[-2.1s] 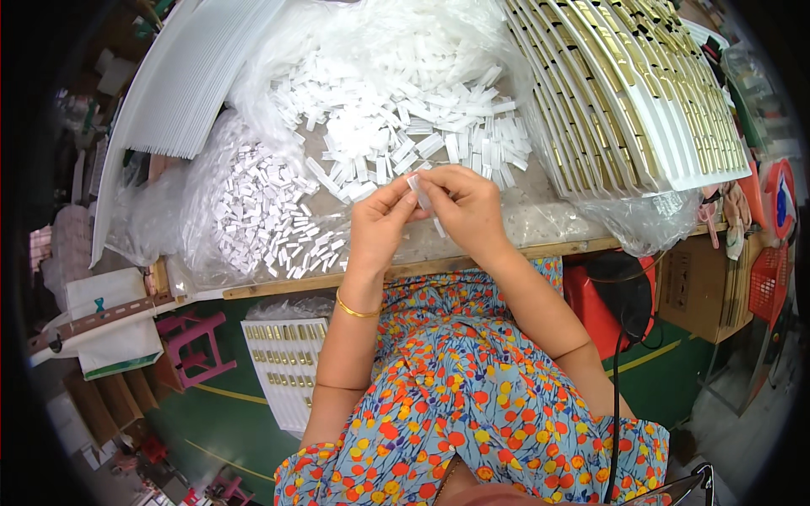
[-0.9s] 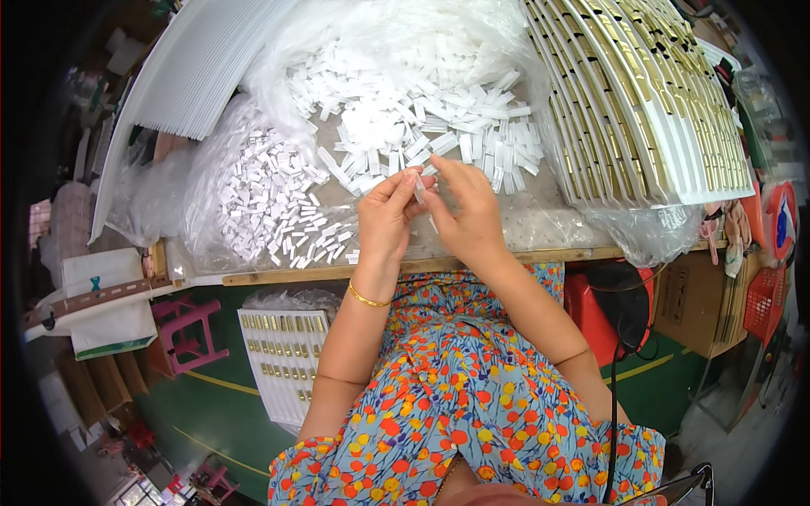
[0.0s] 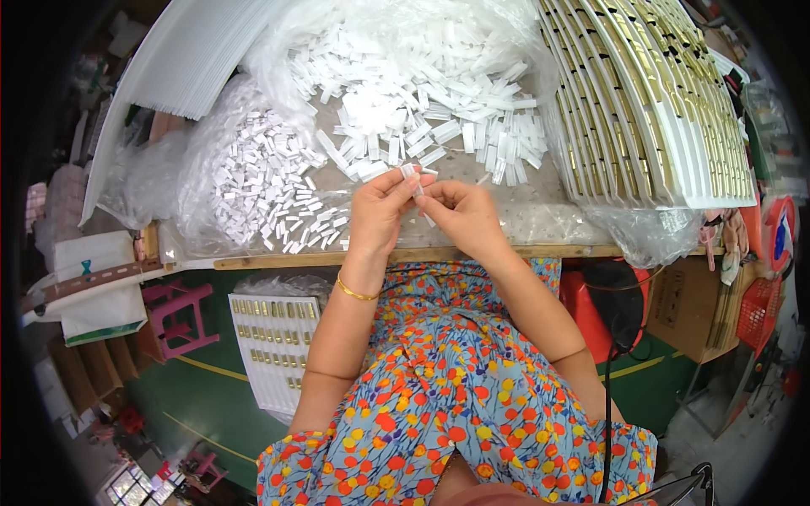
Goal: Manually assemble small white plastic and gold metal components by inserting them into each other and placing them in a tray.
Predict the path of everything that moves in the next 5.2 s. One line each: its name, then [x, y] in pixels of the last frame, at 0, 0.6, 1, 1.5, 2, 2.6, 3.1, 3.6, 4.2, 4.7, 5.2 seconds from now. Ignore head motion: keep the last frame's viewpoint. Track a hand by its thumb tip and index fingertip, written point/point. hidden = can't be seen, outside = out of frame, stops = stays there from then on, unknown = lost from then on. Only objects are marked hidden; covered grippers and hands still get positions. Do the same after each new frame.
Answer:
translucent plastic sleeve: [413, 180] [376, 197] [389, 196] [397, 197] [405, 197] [411, 198] [414, 202] [419, 204] [438, 204] stops
small white tab on a thread: [429, 219] [395, 230] [409, 230] [416, 230] [422, 231] [427, 232] [430, 237] [434, 240] [451, 243] [447, 234] [448, 236]
white plastic sleeve piece: hidden hidden hidden [467, 138] [479, 144] [483, 171] [482, 172] [484, 174] [473, 195] [458, 191] [445, 197]
left hand: [412, 178]/[419, 170] [377, 194]/[380, 186] [391, 193]/[393, 186] [399, 194]/[401, 185] [406, 195]/[409, 186] [413, 195]/[415, 186] [416, 199]/[420, 191] [421, 202]/[424, 193] [439, 203]/[444, 194] [440, 205]/[441, 192] [437, 207]/[437, 187]
right hand: [422, 199]/[421, 203] [455, 149]/[453, 143] [462, 125]/[461, 122] [473, 126]/[479, 124] [485, 138]/[481, 128] [503, 151]/[505, 145] [500, 165]/[499, 161] [493, 166]/[489, 151] [480, 189]/[471, 177] [462, 201]/[461, 180] [454, 205]/[453, 187]

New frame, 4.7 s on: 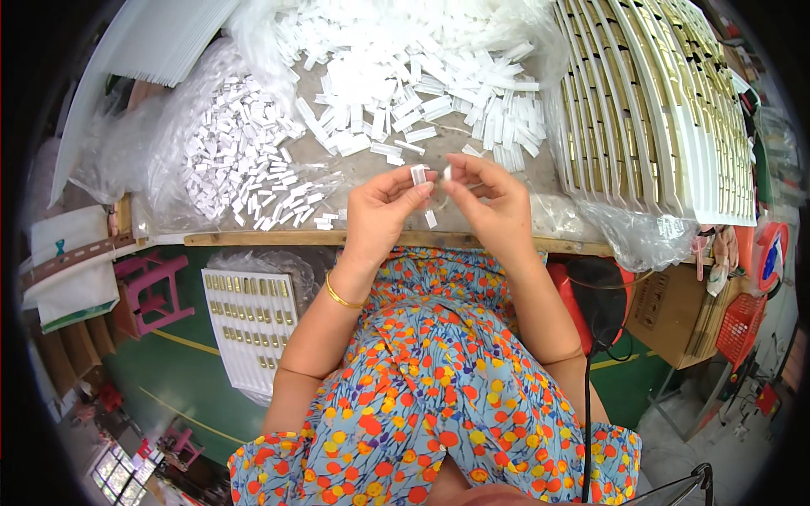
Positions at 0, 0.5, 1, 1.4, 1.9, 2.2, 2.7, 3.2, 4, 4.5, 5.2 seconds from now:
translucent plastic sleeve: [420, 178] [426, 178] [434, 177] [435, 186] [439, 189] [440, 180] [414, 166] [411, 178] [444, 163] [425, 168] [434, 167]
white plastic sleeve piece: [447, 173] [432, 178] [437, 174] [436, 183] [441, 186] [440, 177] [413, 163] [412, 176] [447, 162] [426, 167] [435, 166]
gold metal casing: hidden hidden hidden hidden hidden hidden hidden hidden hidden [725, 106] [472, 160]
left hand: [425, 186]/[428, 172] [422, 189]/[424, 167] [425, 203]/[432, 167] [431, 207]/[434, 174] [432, 203]/[435, 171] [439, 198]/[438, 190] [406, 169]/[418, 167] [413, 186]/[419, 182] [436, 160]/[453, 153] [421, 155]/[440, 146] [418, 180]/[423, 166]
right hand: [450, 184]/[451, 161] [441, 188]/[441, 168] [442, 186]/[444, 168] [436, 193]/[442, 176] [439, 197]/[441, 190] [437, 184]/[438, 181] [426, 170]/[425, 196] [429, 198]/[436, 212] [701, 111]/[704, 119] [725, 110]/[729, 102] [481, 166]/[477, 143]

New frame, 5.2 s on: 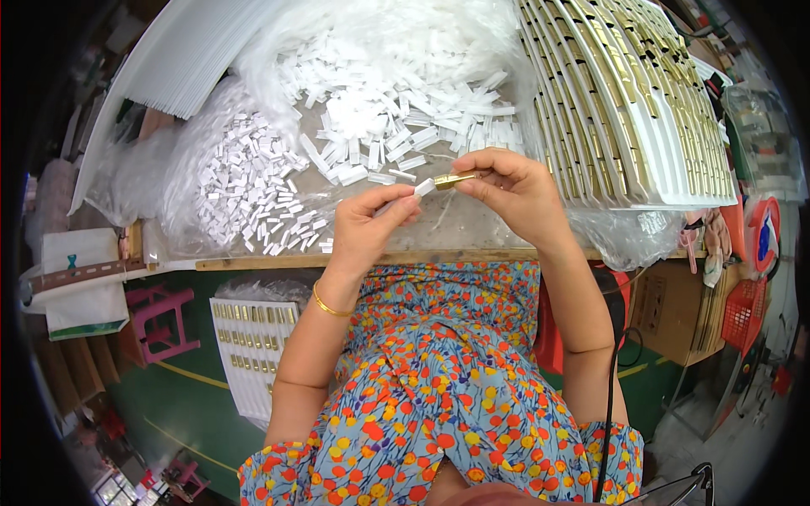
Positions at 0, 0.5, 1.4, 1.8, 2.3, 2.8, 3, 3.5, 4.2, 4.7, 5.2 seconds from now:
translucent plastic sleeve: [423, 190] [414, 198] [397, 215] [403, 216] [410, 218] [413, 214] [417, 219] [420, 219] [433, 202] [438, 204] [437, 209]
small white tab on a thread: hidden hidden [434, 206] [436, 213] [434, 214] hidden hidden hidden [466, 176] [460, 161] [447, 175]
white plastic sleeve piece: [424, 188] [415, 197] [398, 215] [404, 216] [411, 217] [415, 212] [418, 217] [421, 218] [433, 202] [438, 204] hidden
gold metal casing: [454, 180] [463, 183] [453, 201] [453, 208] [453, 208] [449, 209] [447, 215] [451, 216] [452, 187] [451, 177] [443, 192]
right hand: [463, 184]/[457, 164] [474, 188]/[467, 170] [470, 208]/[463, 192] [473, 212]/[464, 200] [471, 214]/[465, 201] [465, 215]/[460, 201] [462, 220]/[457, 207] [462, 224]/[458, 211] [453, 201]/[451, 194] [443, 196]/[440, 195] [433, 210]/[432, 204]

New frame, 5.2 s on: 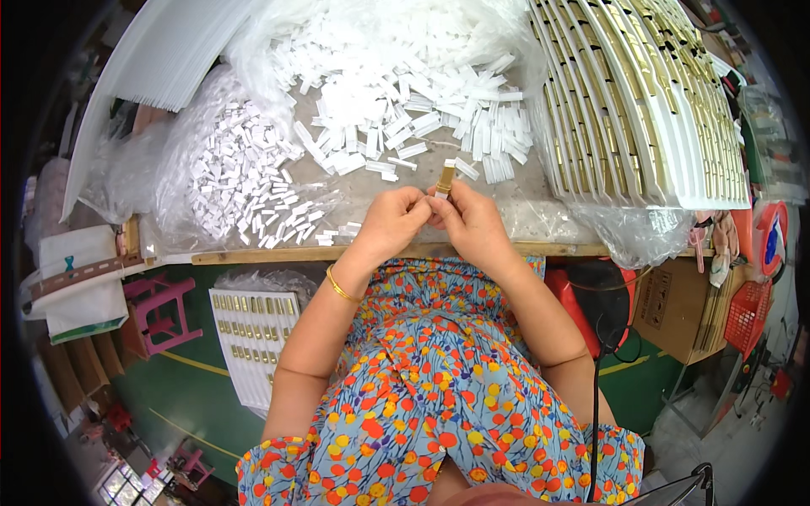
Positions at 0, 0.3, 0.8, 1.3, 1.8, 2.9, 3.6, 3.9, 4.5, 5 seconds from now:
translucent plastic sleeve: [439, 199] [441, 204] [445, 208] [433, 209] [326, 261] hidden hidden hidden hidden hidden
white plastic sleeve piece: hidden hidden hidden [433, 209] [326, 261] hidden hidden hidden hidden hidden
gold metal casing: [445, 181] [445, 188] [447, 191] [451, 185] [335, 247] hidden hidden hidden hidden hidden
translucent plastic sleeve: hidden hidden hidden hidden hidden hidden [407, 161] [404, 163] [398, 166] [389, 180]
left hand: [427, 199]/[426, 216] [431, 209]/[423, 221] [434, 210]/[422, 221] [424, 228]/[420, 209] [317, 270]/[322, 263] [313, 402]/[316, 411] [256, 300]/[241, 299] [298, 212]/[283, 198] [377, 180]/[378, 172] [374, 174]/[376, 170]
right hand: [435, 200]/[434, 193] [439, 207]/[443, 208] [443, 212]/[444, 210] [438, 202]/[431, 190] [338, 250]/[333, 229] [359, 228]/[355, 221] [420, 158]/[419, 152] [421, 163]/[422, 156] [408, 174]/[410, 172] [403, 185]/[399, 182]

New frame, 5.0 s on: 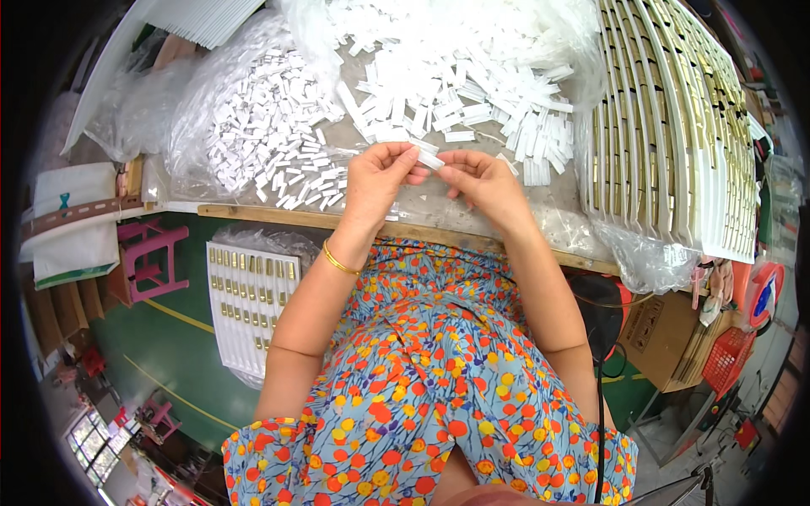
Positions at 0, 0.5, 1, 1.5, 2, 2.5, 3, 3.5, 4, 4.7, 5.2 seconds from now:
translucent plastic sleeve: [430, 161] [380, 164] [352, 164] [401, 181] [412, 193] [431, 182] [422, 161] [440, 171] [449, 169] [445, 171] [437, 165]
small white tab on a thread: hidden hidden [382, 202] [387, 210] [414, 227] [437, 216] hidden hidden hidden hidden [450, 193]
left hand: [416, 152]/[417, 148] [386, 174]/[387, 160] [353, 154]/[355, 147] [411, 185]/[415, 182] [424, 186]/[427, 187] [442, 184]/[444, 178] [434, 167]/[440, 153] [436, 171]/[441, 160] [444, 175]/[449, 160] [441, 162]/[447, 159] [429, 156]/[441, 152]
right hand: [445, 169]/[439, 165] [431, 186]/[426, 176] [434, 202]/[435, 198] [448, 197]/[435, 185] [457, 183]/[448, 173] [453, 173]/[449, 167] [449, 173]/[448, 162] [456, 169]/[457, 162] [461, 168]/[462, 163] [460, 174]/[458, 156] [450, 200]/[455, 178]

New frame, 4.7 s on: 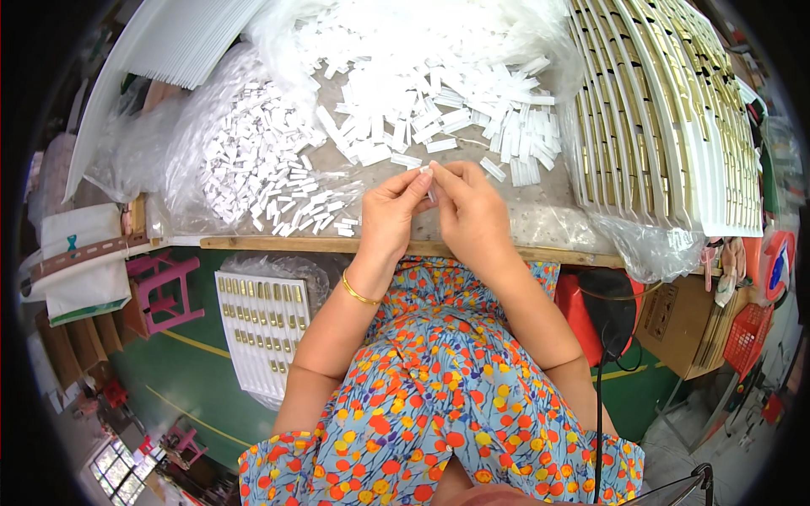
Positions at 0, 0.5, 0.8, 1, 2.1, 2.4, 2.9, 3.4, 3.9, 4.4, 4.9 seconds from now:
translucent plastic sleeve: [428, 183] [419, 178] [420, 177] [422, 175] [416, 183] [427, 183] [436, 173] [436, 173] [437, 165] [445, 178] [447, 215]
small white tab on a thread: hidden [436, 205] hidden hidden [425, 219] [439, 219] hidden hidden hidden hidden hidden
white plastic sleeve piece: [492, 170] [492, 170] [492, 170] [492, 170] [468, 174] [448, 174] [443, 177] [442, 175] [437, 163] [446, 178] [449, 214]
left hand: [423, 175]/[431, 171] [410, 171]/[423, 164] [412, 170]/[424, 164] [413, 170]/[426, 165] [415, 179]/[424, 173] [428, 180]/[436, 174] [437, 181]/[435, 154] [435, 184]/[431, 153] [441, 173]/[444, 154] [436, 173]/[450, 163] [445, 217]/[447, 205]
right hand: [442, 185]/[438, 168] [436, 212]/[438, 190] [435, 215]/[434, 192] [437, 215]/[438, 190] [480, 162]/[477, 169] [460, 181]/[461, 181] [444, 196]/[446, 172] [445, 191]/[447, 170] [451, 189]/[452, 167] [449, 195]/[446, 195] [458, 230]/[466, 228]

